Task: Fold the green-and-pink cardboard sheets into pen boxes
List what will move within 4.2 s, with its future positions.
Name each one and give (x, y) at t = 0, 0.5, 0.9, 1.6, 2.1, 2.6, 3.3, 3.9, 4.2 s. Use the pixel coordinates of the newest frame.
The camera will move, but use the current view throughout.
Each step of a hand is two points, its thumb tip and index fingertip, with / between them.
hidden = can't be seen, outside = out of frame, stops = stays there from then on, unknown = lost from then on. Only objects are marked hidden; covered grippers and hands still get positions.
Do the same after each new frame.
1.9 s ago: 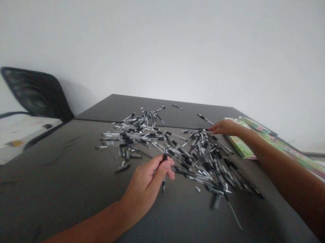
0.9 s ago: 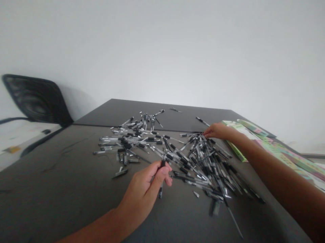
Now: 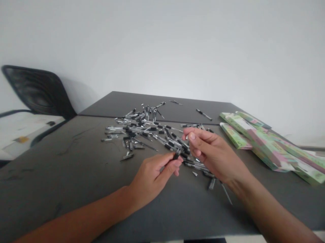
clear pen with black grip: (175, 158) (179, 162) (180, 163) (181, 164) (178, 169) stops
silver cone pen tip: (187, 137) (185, 147) (185, 150) (184, 153) (183, 149) (180, 147) (184, 148) (182, 147) (182, 146)
left hand: (178, 161)/(180, 169) (183, 166)/(186, 174) (184, 168)/(188, 175) (184, 168)/(183, 185) (182, 163)/(187, 181) (181, 161)/(188, 173) (183, 163)/(188, 181) (183, 162)/(188, 179) (182, 161)/(187, 175)
right hand: (189, 134)/(181, 132) (191, 141)/(183, 147) (188, 145)/(181, 148) (180, 159)/(184, 157) (181, 153)/(173, 147) (187, 142)/(167, 142) (178, 155)/(175, 155) (181, 149)/(171, 155) (185, 146)/(170, 149)

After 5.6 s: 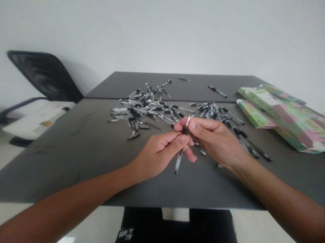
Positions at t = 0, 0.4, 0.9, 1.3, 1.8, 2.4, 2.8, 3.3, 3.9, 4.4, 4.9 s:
clear pen with black grip: (182, 145) (183, 145) (168, 131) (163, 121) (165, 122) (174, 127) (174, 127) (174, 129) (175, 131) stops
silver cone pen tip: (188, 122) (189, 122) (171, 112) (165, 111) (168, 113) (179, 119) (179, 120) (179, 123) (179, 125) stops
small silver pen part: hidden hidden hidden hidden (213, 102) (210, 93) (217, 99) (234, 110) hidden hidden hidden
clear pen cap with black clip: hidden hidden hidden hidden hidden hidden hidden hidden hidden (220, 111) (225, 103)
left hand: (188, 136)/(192, 150) (189, 138)/(192, 154) (173, 122)/(176, 125) (169, 119)/(167, 127) (169, 120)/(169, 129) (174, 127)/(179, 136) (175, 127)/(178, 136) (176, 130)/(178, 139) stops
right hand: (189, 123)/(177, 127) (189, 125)/(177, 130) (238, 80)/(238, 76) (218, 100)/(219, 100) (212, 103)/(214, 102) (214, 91)/(209, 93) (218, 98)/(217, 101) (234, 111)/(235, 113) (224, 110)/(220, 109) (220, 111)/(219, 111) (224, 103)/(222, 105)

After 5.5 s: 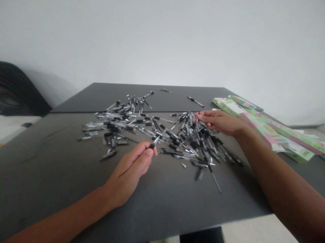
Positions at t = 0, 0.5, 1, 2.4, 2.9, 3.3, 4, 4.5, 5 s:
clear pen with black grip: (151, 147) (151, 147) (156, 154) (155, 162) (153, 158) (156, 156) (202, 92) (195, 100) (193, 101)
silver cone pen tip: (156, 140) (156, 139) (167, 148) hidden hidden hidden hidden hidden hidden
clear pen cap with black clip: (197, 117) (182, 121) (176, 142) (168, 154) (167, 154) (169, 150) (184, 114) hidden hidden
left hand: (153, 148)/(154, 156) (152, 147)/(156, 155) (159, 157)/(167, 154) (162, 163)/(163, 156) (162, 163)/(156, 162) (162, 161)/(156, 160) (145, 144)/(161, 147) (154, 167)/(165, 159) (159, 170)/(169, 159)
right hand: (197, 116)/(194, 119) (184, 125)/(183, 122) (176, 148)/(174, 141) (173, 158)/(166, 152) (170, 157)/(167, 153) (168, 160)/(163, 143) (206, 80)/(199, 91) (192, 100)/(196, 99) (192, 102)/(195, 101)

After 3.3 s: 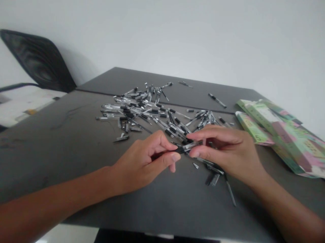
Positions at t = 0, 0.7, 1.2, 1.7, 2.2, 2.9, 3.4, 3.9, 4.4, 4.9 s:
clear pen with black grip: (178, 151) (245, 83) (219, 98) (214, 99) (219, 104) (216, 98) stops
clear pen cap with black clip: (189, 146) (208, 111) hidden hidden hidden hidden hidden hidden hidden hidden
clear pen barrel with black grip: hidden hidden hidden hidden hidden hidden (179, 114) (144, 100) (129, 96) (133, 99)
left hand: (178, 157)/(170, 154) (164, 136)/(177, 142) (172, 162)/(183, 155) (178, 167)/(186, 156) (180, 170)/(185, 162) (166, 138)/(155, 149) (126, 97)/(114, 112) (145, 100)/(152, 96) (134, 91)/(144, 96) (137, 95)/(146, 103)
right hand: (186, 158)/(183, 137) (248, 72)/(232, 86) (214, 98)/(218, 98) (212, 101)/(217, 100) (219, 104)/(221, 104) (187, 116)/(185, 115) (178, 113)/(180, 111) (143, 105)/(147, 105) (173, 115)/(173, 116) (174, 117)/(178, 116)

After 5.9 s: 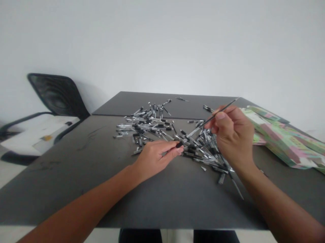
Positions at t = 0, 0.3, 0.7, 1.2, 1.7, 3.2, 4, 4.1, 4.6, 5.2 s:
clear pen barrel with black grip: (173, 148) (176, 152) (175, 152) (176, 153) (176, 154) (154, 125) (156, 125) (156, 125) (157, 126) (175, 146)
thin black ink refill: (213, 116) (221, 117) (222, 118) (221, 118) (219, 120) hidden hidden hidden hidden hidden
silver cone pen tip: hidden hidden hidden hidden hidden hidden hidden (172, 118) (171, 117) (199, 130)
left hand: (182, 150)/(181, 153) (184, 154)/(183, 155) (184, 153)/(182, 158) (185, 154)/(182, 158) (186, 155)/(182, 159) (157, 124)/(161, 126) (159, 125)/(163, 127) (159, 125)/(163, 128) (160, 126)/(164, 130) (180, 147)/(182, 150)
right hand: (214, 109)/(213, 117) (218, 113)/(220, 123) (217, 114)/(220, 125) (216, 116)/(219, 125) (214, 118)/(218, 125) (182, 126)/(179, 126) (171, 121)/(172, 118) (170, 121)/(171, 118) (171, 120)/(172, 119) (198, 130)/(189, 128)

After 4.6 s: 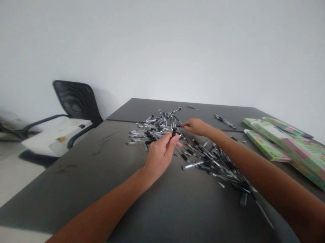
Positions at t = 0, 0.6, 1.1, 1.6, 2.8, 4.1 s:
clear pen barrel with black grip: (174, 136) (194, 159) (203, 171) (203, 172) (205, 172) (205, 174)
silver cone pen tip: (183, 126) (221, 144) (225, 155) (229, 164) (220, 160) (209, 153)
left hand: (177, 136)/(180, 140) (200, 161)/(200, 164) (212, 174)/(208, 173) (210, 176)/(209, 176) (211, 175)/(207, 186) (211, 171)/(210, 182)
right hand: (183, 128)/(183, 128) (221, 145)/(209, 140) (227, 159)/(221, 153) (231, 166)/(226, 162) (217, 168)/(210, 157) (209, 158)/(201, 156)

